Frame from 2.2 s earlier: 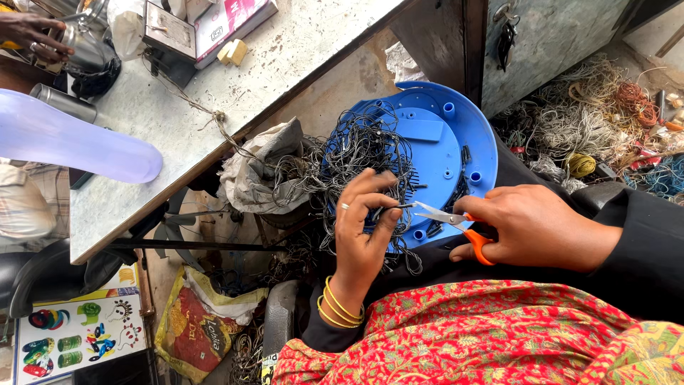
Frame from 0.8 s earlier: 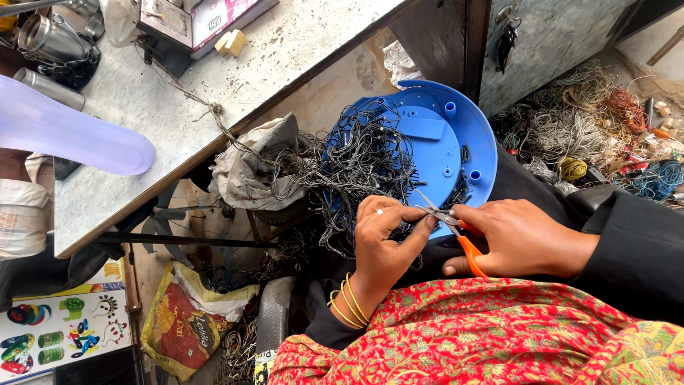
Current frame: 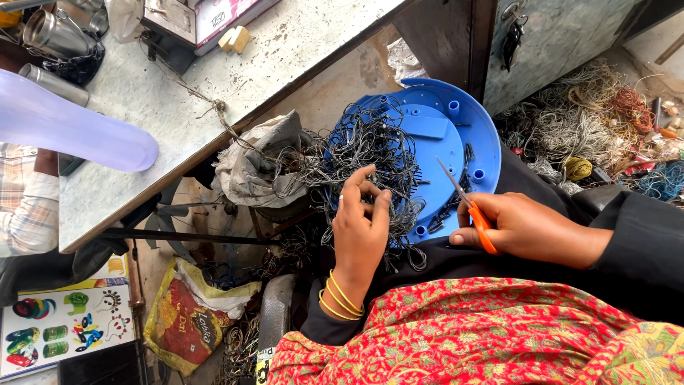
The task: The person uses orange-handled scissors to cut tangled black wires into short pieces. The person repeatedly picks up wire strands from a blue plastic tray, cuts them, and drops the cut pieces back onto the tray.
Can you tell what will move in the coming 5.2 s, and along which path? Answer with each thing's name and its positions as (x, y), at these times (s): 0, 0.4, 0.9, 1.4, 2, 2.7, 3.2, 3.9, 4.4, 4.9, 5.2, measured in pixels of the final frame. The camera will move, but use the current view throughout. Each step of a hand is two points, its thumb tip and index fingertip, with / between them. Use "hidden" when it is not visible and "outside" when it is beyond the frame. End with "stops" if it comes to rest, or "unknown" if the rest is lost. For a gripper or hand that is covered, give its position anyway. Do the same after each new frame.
orange-handled scissors: (471, 207) (462, 223) (458, 221) (458, 226) (457, 227) (471, 208) (476, 202) (490, 201) (484, 213) (480, 213) (480, 219)
tangled black wires: (367, 166) (367, 163) (370, 163) (367, 162) (367, 162) (369, 161) (365, 170) (339, 175) (351, 176) (351, 179) (351, 182)
left hand: (385, 195)/(371, 172) (378, 190)/(374, 180) (408, 209)/(407, 199) (418, 202)/(412, 190) (426, 209)/(424, 201) (378, 195)/(386, 182) (412, 234)/(410, 219) (393, 201)/(399, 197) (407, 204)/(405, 198) (417, 214)/(407, 190) (402, 207)/(387, 191)
right hand: (451, 240)/(467, 226) (451, 263)/(474, 231) (454, 253)/(482, 221) (452, 265)/(467, 244) (448, 266)/(472, 251) (455, 237)/(466, 234) (458, 236)/(469, 228) (485, 235)/(491, 219) (475, 247)/(486, 229) (473, 245)/(491, 230) (468, 254)/(493, 239)

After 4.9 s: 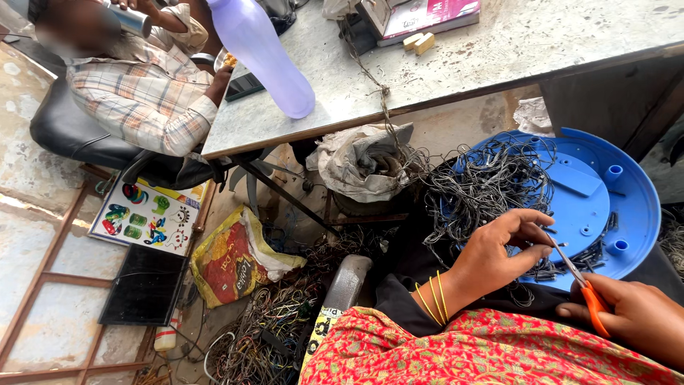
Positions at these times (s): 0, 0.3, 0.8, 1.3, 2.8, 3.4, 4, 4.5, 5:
orange-handled scissors: (585, 286) (588, 290) (582, 283) (596, 267) (605, 263) (614, 265) (599, 271) hidden hidden
tangled black wires: (489, 192) (491, 195) (494, 181) (500, 183) (513, 182) (494, 176) (487, 178) (478, 183) (488, 186)
left hand: (545, 251)/(546, 226) (535, 238)/(527, 218) (551, 243)/(539, 220) (554, 242)/(554, 226) (508, 212)/(528, 193) (563, 218)/(549, 212) (548, 218)/(545, 219) (538, 239)/(531, 221) (533, 239)/(537, 229)
right hand: (564, 313)/(588, 307) (560, 317)/(593, 316) (549, 308)/(586, 299) (565, 291)/(582, 290) (577, 280)/(581, 287) (578, 283)/(593, 290) (571, 280)/(588, 288) (564, 257)/(579, 257) unknown

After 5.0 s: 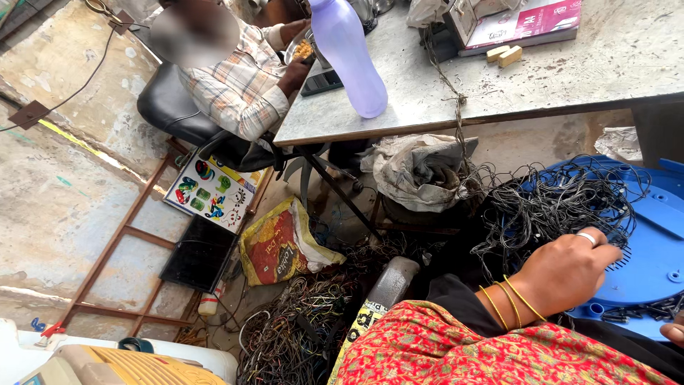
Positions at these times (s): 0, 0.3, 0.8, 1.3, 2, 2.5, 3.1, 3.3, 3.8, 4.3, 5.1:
orange-handled scissors: hidden hidden hidden outside (666, 324) (657, 323) (656, 321) (649, 317) (626, 285) (675, 285) (642, 303)
tangled black wires: (556, 209) (555, 207) (557, 208) (553, 211) (545, 201) (546, 215) (546, 215) (546, 215) (546, 215) (547, 206) (543, 197)
left hand: (601, 270)/(607, 260) (602, 272)/(598, 264) (608, 274)/(608, 265) (594, 274)/(599, 268) (594, 267)/(588, 254) (681, 319)/outside outside (671, 331)/(667, 312) (639, 285)/(624, 275) (612, 198)/(613, 179) (589, 239)/(592, 227)

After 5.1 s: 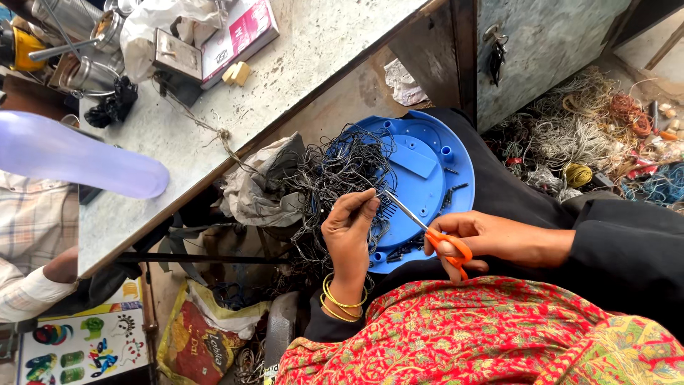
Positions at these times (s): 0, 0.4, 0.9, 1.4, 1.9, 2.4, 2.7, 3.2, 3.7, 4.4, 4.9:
orange-handled scissors: (430, 233) (434, 232) (432, 229) (438, 225) (440, 214) (432, 233) (431, 239) (432, 242) (433, 231) stops
left hand: (375, 204)/(372, 192) (398, 215)/(394, 205) (402, 218)/(399, 208) (385, 212)/(384, 203) (416, 214)/(411, 196) (381, 209)/(378, 202) (381, 209)/(381, 190) (373, 202)/(373, 195) (391, 209)/(390, 202) (398, 217)/(396, 211) (398, 215)/(397, 210)
right hand: (437, 244)/(431, 255) (449, 242)/(434, 258) (442, 234)/(429, 257) (444, 230)/(434, 249) (449, 220)/(436, 239) (440, 240)/(432, 258) (437, 244)/(433, 261) (445, 243)/(440, 270) (452, 218)/(431, 262) (435, 225)/(422, 254) (435, 231)/(425, 256)

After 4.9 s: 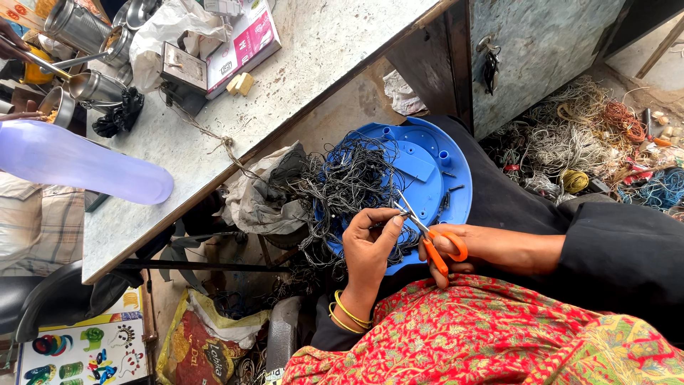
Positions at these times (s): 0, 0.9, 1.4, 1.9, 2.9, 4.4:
orange-handled scissors: (427, 233) (438, 217) (445, 224) (440, 228) (431, 238) (421, 236)
left hand: (397, 219)/(396, 215) (380, 212)/(379, 191) (376, 219)/(377, 201) (381, 218)/(393, 203) (377, 207)/(378, 202) (381, 214)/(390, 214)
right hand: (433, 234)/(424, 259) (458, 206)/(434, 250) (457, 217)/(447, 251) (451, 224)/(443, 255) (439, 231)/(434, 262) (428, 237)/(423, 259)

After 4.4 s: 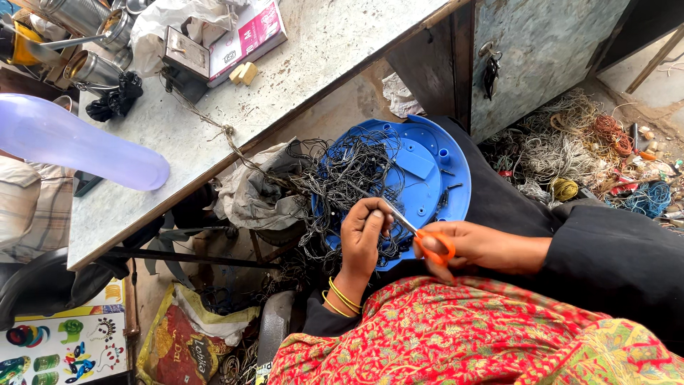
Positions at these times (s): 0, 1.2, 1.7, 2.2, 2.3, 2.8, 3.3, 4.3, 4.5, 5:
orange-handled scissors: (418, 235) (438, 214) (414, 224) (398, 221) (398, 221) (413, 221) (452, 180) (438, 191) (437, 192) (422, 210)
left hand: (378, 211)/(387, 212) (378, 172)/(383, 158) (364, 192)/(362, 187) (371, 208)/(371, 202) (369, 207)/(371, 201) (362, 206)/(364, 200) (411, 187)/(413, 173) (393, 163)/(396, 151) (390, 166)/(395, 156) (368, 174)/(366, 171)
right hand: (425, 236)/(418, 257) (448, 212)/(428, 247) (421, 230)/(410, 250) (405, 219)/(396, 246) (405, 222)/(396, 245) (419, 224)/(412, 243) (488, 173)/(446, 218) (453, 182)/(427, 221) (453, 183)/(426, 221) (432, 212)/(416, 237)

